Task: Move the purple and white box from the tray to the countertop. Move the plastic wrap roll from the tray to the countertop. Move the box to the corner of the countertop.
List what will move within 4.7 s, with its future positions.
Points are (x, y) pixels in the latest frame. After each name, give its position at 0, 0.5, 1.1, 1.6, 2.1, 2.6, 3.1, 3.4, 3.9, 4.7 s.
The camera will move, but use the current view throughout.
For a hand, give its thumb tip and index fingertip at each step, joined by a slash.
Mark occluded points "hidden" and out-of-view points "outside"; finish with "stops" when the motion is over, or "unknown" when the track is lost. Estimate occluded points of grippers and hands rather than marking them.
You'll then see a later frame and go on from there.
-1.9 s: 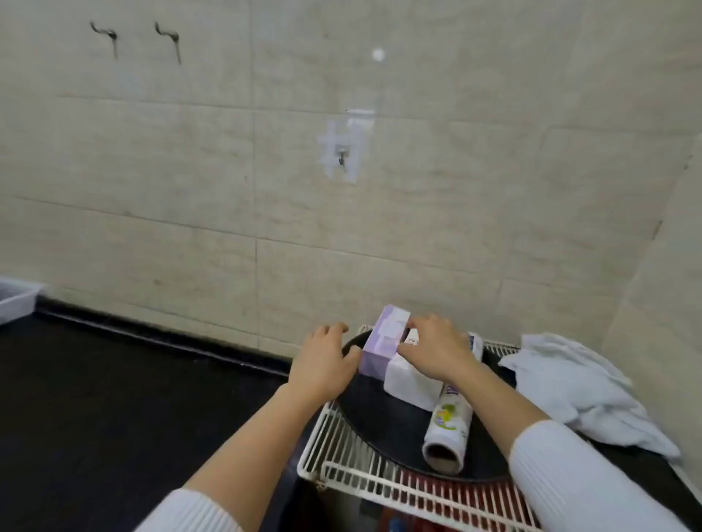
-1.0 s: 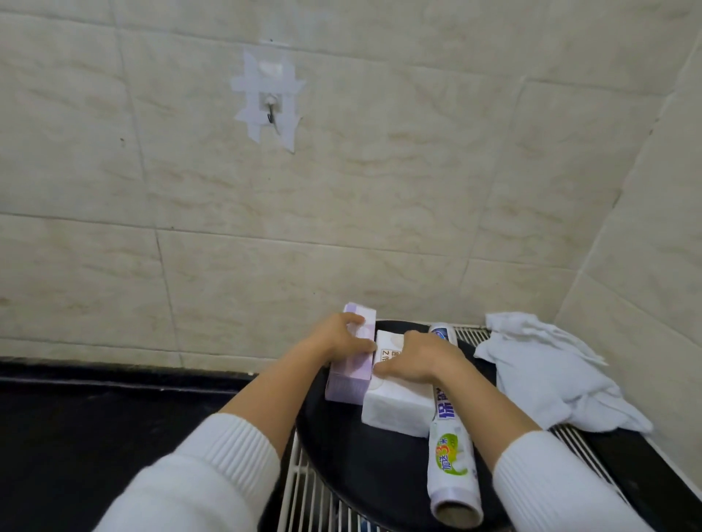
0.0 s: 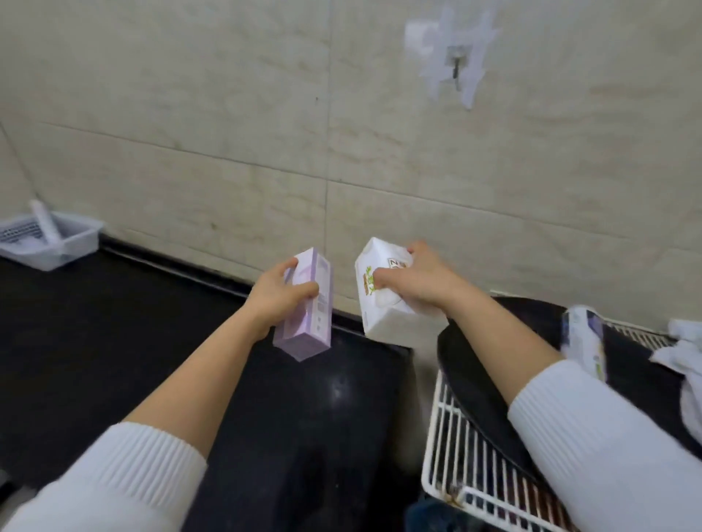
purple and white carton: (306, 306) (175, 393) (182, 389) (182, 389) (182, 389) (182, 389) (182, 389) (182, 389) (186, 389) outside
neat white tissue pack: (395, 293) (232, 399) (234, 395) (234, 395) (234, 395) (234, 395) (234, 395) (234, 395) (235, 390) (15, 325)
printed plastic wrap packaging: (585, 346) (585, 346) (585, 346) (545, 383) (542, 371) (332, 333) (283, 427) (282, 428) (275, 404) hidden
thick white plastic wrap roll: (585, 346) (585, 346) (585, 346) (545, 383) (542, 371) (332, 333) (283, 427) (282, 428) (275, 404) hidden
left hand: (316, 286)/(296, 258) (188, 389)/(177, 356) (251, 335)/(247, 319) (468, 352)/(452, 322) (467, 356)/(456, 328) (268, 346)/(269, 327) (185, 397)/(184, 376) (188, 401)/(186, 375) (186, 407)/(173, 370) outside
right hand: (370, 278)/(397, 258) (212, 392)/(251, 362) (287, 337)/(309, 324) (518, 358)/(563, 349) (517, 340)/(541, 352) (307, 318)/(323, 321) (263, 422)/(292, 416) (258, 428)/(299, 411) (207, 408)/(246, 364) outside/(39, 298)

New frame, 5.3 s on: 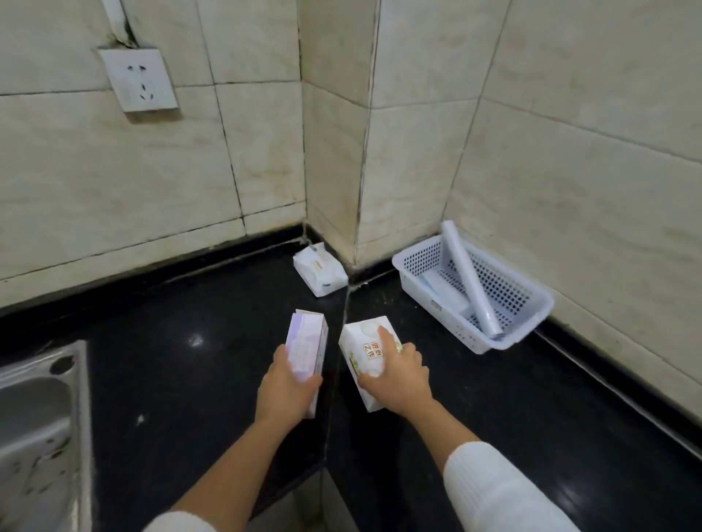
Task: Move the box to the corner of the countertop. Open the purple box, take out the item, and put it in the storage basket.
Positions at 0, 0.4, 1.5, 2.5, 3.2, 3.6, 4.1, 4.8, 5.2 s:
purple and white carton: (306, 356) (251, 310) (331, 308) (408, 327) (420, 333) (418, 318) stops
neat white tissue pack: (371, 359) (297, 299) (279, 283) stops
left hand: (319, 373)/(288, 348) (262, 316)/(237, 303) (330, 322)/(323, 289) (400, 359)/(401, 297) (412, 348)/(419, 315) (413, 340)/(415, 301) (408, 336)/(410, 300) (410, 336)/(411, 301) (414, 342)/(416, 305)
right hand: (359, 374)/(385, 324) (291, 314)/(307, 275) (356, 281)/(355, 294) (434, 308)/(428, 308) (447, 320)/(442, 323) (465, 319)/(464, 304) (450, 316)/(435, 298) (441, 310)/(441, 323) (434, 319)/(447, 291)

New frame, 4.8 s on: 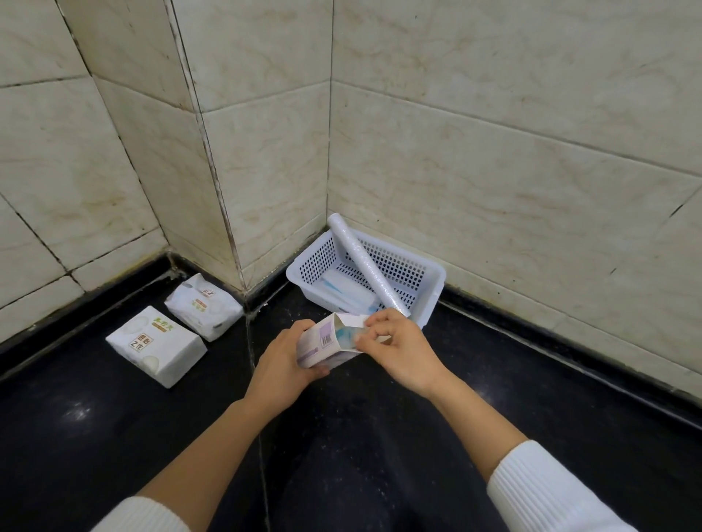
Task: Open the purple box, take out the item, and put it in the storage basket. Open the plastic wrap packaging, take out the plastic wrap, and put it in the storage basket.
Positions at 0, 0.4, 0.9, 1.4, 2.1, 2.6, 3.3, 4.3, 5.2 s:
purple and white carton: (329, 342) (333, 347) (321, 339) (317, 347) (310, 314) (301, 317) (355, 378) hidden hidden
bundle of blue-striped zip bags: (347, 337) (352, 341) (362, 335) (365, 343) (377, 296) (363, 301) stops
left hand: (330, 370)/(321, 331) (336, 377)/(327, 335) (323, 359)/(321, 319) (314, 360)/(316, 323) (315, 333)/(294, 308) (305, 337)/(281, 312) (350, 405)/(338, 352) outside outside
right hand: (354, 338)/(358, 352) (350, 352)/(355, 312) (349, 340)/(360, 352) (361, 335)/(371, 341) (400, 295)/(403, 296) (382, 306)/(391, 307) (411, 331)/(408, 334) outside outside

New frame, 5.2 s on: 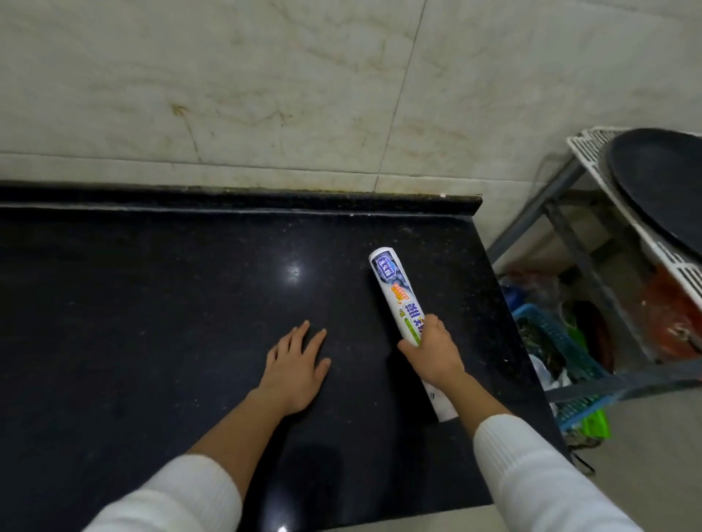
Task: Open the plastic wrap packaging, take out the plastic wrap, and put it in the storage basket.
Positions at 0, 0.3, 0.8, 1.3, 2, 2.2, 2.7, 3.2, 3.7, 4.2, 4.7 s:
printed plastic wrap packaging: (412, 329) (281, 332) outside outside outside outside outside (47, 366) (108, 330) stops
thick white plastic wrap roll: (412, 329) (265, 340) outside outside outside outside outside outside outside outside outside
left hand: (328, 355)/(321, 324) (214, 350)/(204, 330) outside outside outside outside outside outside outside outside outside
right hand: (400, 342)/(421, 326) (268, 352)/(286, 328) outside outside outside outside outside outside outside outside outside

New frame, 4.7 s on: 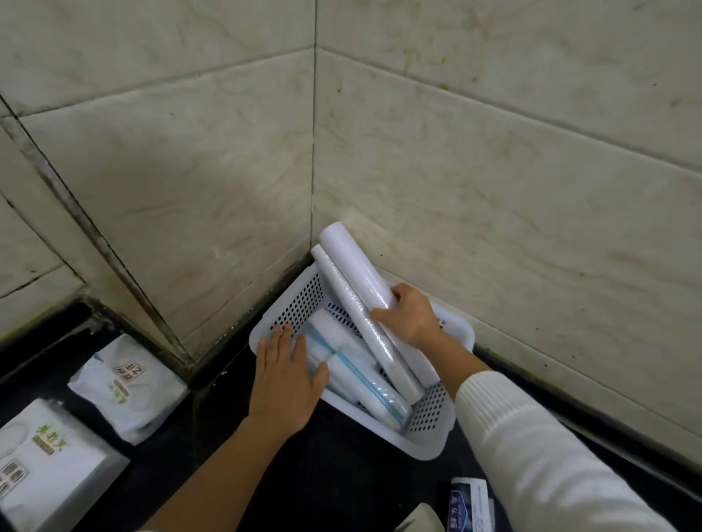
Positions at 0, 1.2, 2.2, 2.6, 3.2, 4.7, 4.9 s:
thin shiny plastic wrap roll: (366, 324) (357, 300) (342, 314) (357, 322) stops
bundle of blue-striped zip bags: (371, 387) (371, 387) (371, 387) (362, 377) (374, 356) (346, 365) (346, 365)
bundle of blue-striped zip bags: (326, 342) (326, 342) (326, 342) (320, 343) (346, 373) hidden hidden
left hand: (323, 358)/(301, 324) (323, 359)/(302, 325) (324, 359)/(306, 328) (323, 365)/(312, 354) (327, 369)/(345, 346) (264, 343)/(254, 312) (185, 387)/(168, 350)
right hand: (369, 311)/(385, 298) (366, 325)/(377, 303) (355, 339)/(374, 320) (355, 394)/(373, 370) (387, 367)/(394, 371) (318, 337)/(322, 338) (235, 345)/(231, 345)

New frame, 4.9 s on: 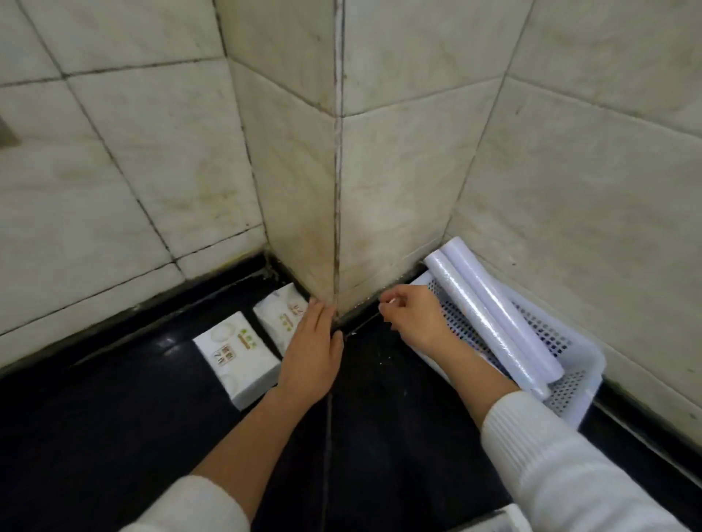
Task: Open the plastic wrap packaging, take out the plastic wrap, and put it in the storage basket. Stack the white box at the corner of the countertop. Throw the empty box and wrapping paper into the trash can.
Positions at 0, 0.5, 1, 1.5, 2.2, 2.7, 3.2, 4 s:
purple and white carton: (494, 522) hidden hidden hidden hidden (442, 499) outside hidden
neat white tissue pack: (237, 358) (234, 357) (228, 331) (238, 298) (254, 299) (254, 299) (254, 299) hidden
crumpled white tissue pack: (282, 316) (283, 321) (246, 274) (242, 268) (250, 264) (250, 264) (250, 264) hidden
left hand: (339, 329)/(329, 298) (246, 392)/(222, 345) (242, 362)/(216, 319) (258, 314)/(234, 291) (248, 380)/(232, 353) outside/(409, 499) outside unknown
right hand: (380, 307)/(378, 306) (286, 353)/(299, 335) (261, 294)/(269, 299) (254, 287)/(260, 284) (266, 312)/(273, 297) outside/(499, 515) outside unknown

